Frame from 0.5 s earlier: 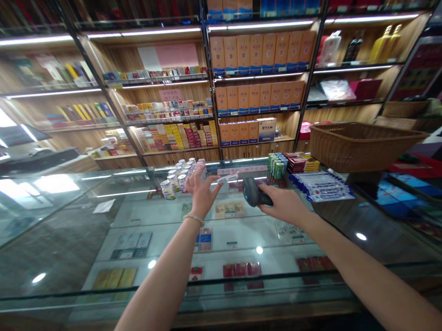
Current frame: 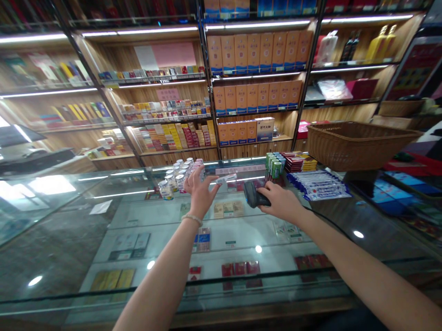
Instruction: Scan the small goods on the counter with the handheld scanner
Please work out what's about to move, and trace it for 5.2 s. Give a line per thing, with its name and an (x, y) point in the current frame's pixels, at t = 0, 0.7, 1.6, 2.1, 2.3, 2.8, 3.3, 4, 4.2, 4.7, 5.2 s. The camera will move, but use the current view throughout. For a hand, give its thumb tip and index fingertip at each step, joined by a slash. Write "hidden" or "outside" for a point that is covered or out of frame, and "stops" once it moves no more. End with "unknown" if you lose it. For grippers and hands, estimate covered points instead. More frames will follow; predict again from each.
black handheld barcode scanner: (258, 197) (257, 198) (235, 203) stops
pink and white gum pack: (227, 178) (227, 178) (227, 177) (224, 176) (225, 175) (225, 180) (220, 176) (209, 175) (200, 177) (192, 180) (192, 181)
left hand: (219, 183)/(217, 180) (220, 183)/(218, 180) (219, 183)/(217, 178) (218, 182)/(216, 177) (219, 183)/(216, 175) (227, 190)/(223, 182) (224, 183)/(217, 180) (214, 182)/(205, 177) (205, 184)/(189, 177) (198, 191)/(185, 176) (186, 190)/(186, 177)
right hand: (260, 205)/(259, 194) (259, 206)/(259, 195) (245, 185)/(247, 178) (229, 172)/(233, 174) (230, 172)/(232, 170) (228, 179)/(226, 173) (223, 173)/(226, 169) (212, 170)/(214, 170) (202, 172)/(204, 171) (194, 181)/(197, 180) (201, 181)/(201, 171)

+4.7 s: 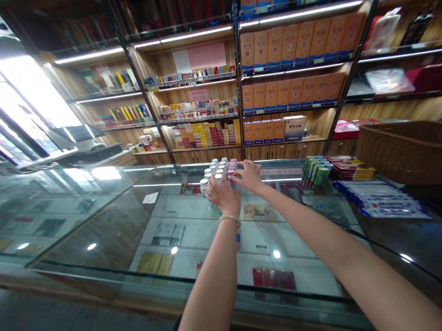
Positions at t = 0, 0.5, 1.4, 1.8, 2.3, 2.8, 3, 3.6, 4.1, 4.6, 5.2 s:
left hand: (235, 189)/(225, 173) (226, 187)/(225, 174) (225, 187)/(226, 177) (226, 188)/(227, 177) (228, 188)/(222, 171) (241, 180)/(231, 166) (247, 178)/(238, 165) (265, 183)/(259, 168) (269, 184)/(267, 169) stops
right hand: (232, 178)/(233, 178) (238, 179)/(238, 169) (238, 186)/(233, 174) (239, 186)/(233, 174) (241, 181)/(238, 164) (256, 179)/(254, 163) (265, 177)/(264, 162) (302, 179)/(300, 166) (320, 171)/(322, 156) (323, 177)/(321, 160) (326, 171)/(322, 167)

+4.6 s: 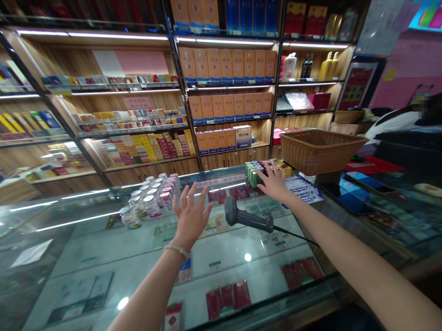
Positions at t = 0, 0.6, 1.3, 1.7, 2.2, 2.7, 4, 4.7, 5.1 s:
green gum pack: hidden (253, 178) (246, 177) (221, 186) (216, 192) (215, 192) (221, 201) (207, 196) (207, 197)
left hand: (208, 202)/(206, 187) (207, 202)/(205, 188) (207, 203)/(205, 189) (210, 203)/(203, 190) (212, 206)/(205, 198) (208, 203)/(206, 200) (213, 207)/(211, 203) (202, 204)/(198, 200) (201, 204)/(197, 200)
right hand: (259, 185)/(256, 169) (259, 179)/(257, 176) (247, 174)/(247, 171) (224, 179)/(225, 176) (222, 183)/(223, 183) (226, 184)/(225, 185) (233, 198)/(230, 193) (230, 233)/(237, 193) (234, 233)/(238, 208)

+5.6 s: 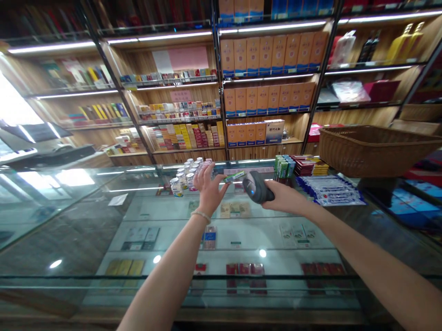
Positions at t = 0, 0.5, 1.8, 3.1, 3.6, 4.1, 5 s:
black handheld barcode scanner: (259, 188) (258, 201) (259, 199) (261, 200) (266, 207) stops
green gum pack: (235, 177) (236, 178) (236, 176) (236, 177) (237, 177) (236, 178) (224, 176)
left hand: (228, 182)/(225, 179) (229, 183)/(226, 179) (229, 182)/(226, 178) (230, 182)/(227, 179) (231, 184)/(229, 179) (230, 184)/(230, 180) (226, 192)/(220, 185)
right hand: (261, 204)/(257, 192) (257, 221)/(250, 201) (265, 212)/(260, 197) (262, 210)/(262, 197) (251, 177)/(253, 179) unknown

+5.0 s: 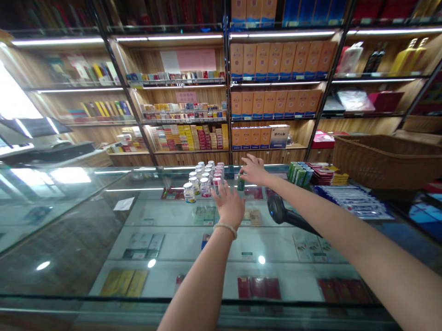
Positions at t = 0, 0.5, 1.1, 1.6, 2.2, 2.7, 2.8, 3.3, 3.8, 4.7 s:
green gum pack: (241, 181) (235, 177) (234, 175) (229, 170) (227, 170) (228, 170) stops
left hand: (243, 198)/(236, 190) (249, 200)/(241, 192) (249, 200)/(242, 192) (249, 200)/(242, 193) (249, 201)/(242, 193) (249, 201)/(242, 193) (249, 201)/(242, 194) (248, 199)/(242, 192) (248, 196)/(243, 187) (250, 191)/(248, 183)
right hand: (240, 177)/(240, 175) (234, 174)/(234, 172) (235, 176)/(237, 172) (231, 171)/(232, 168) (229, 168)/(230, 166) (229, 169)/(230, 165) (229, 170)/(230, 163) (235, 170)/(235, 158) (264, 173)/(262, 162) (303, 177)/(302, 165)

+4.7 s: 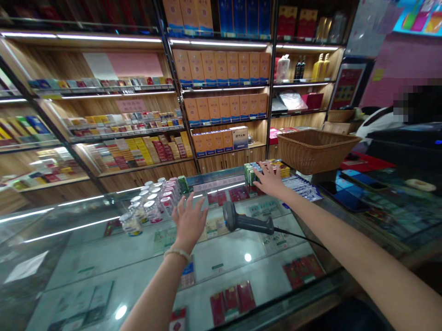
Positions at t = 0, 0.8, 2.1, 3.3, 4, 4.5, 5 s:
green gum pack: hidden (253, 178) (223, 193) (218, 195) (219, 198) (217, 197) (220, 199)
left hand: (204, 208)/(203, 200) (204, 208)/(203, 200) (213, 208)/(207, 197) (209, 205)/(206, 198) (208, 206)/(208, 198) (208, 206)/(205, 199) (213, 208)/(207, 196)
right hand: (255, 182)/(253, 169) (256, 178)/(254, 173) (230, 187)/(232, 189) (230, 194)/(227, 188) (228, 193)/(229, 195) (227, 196)/(227, 186) (230, 197)/(227, 192)

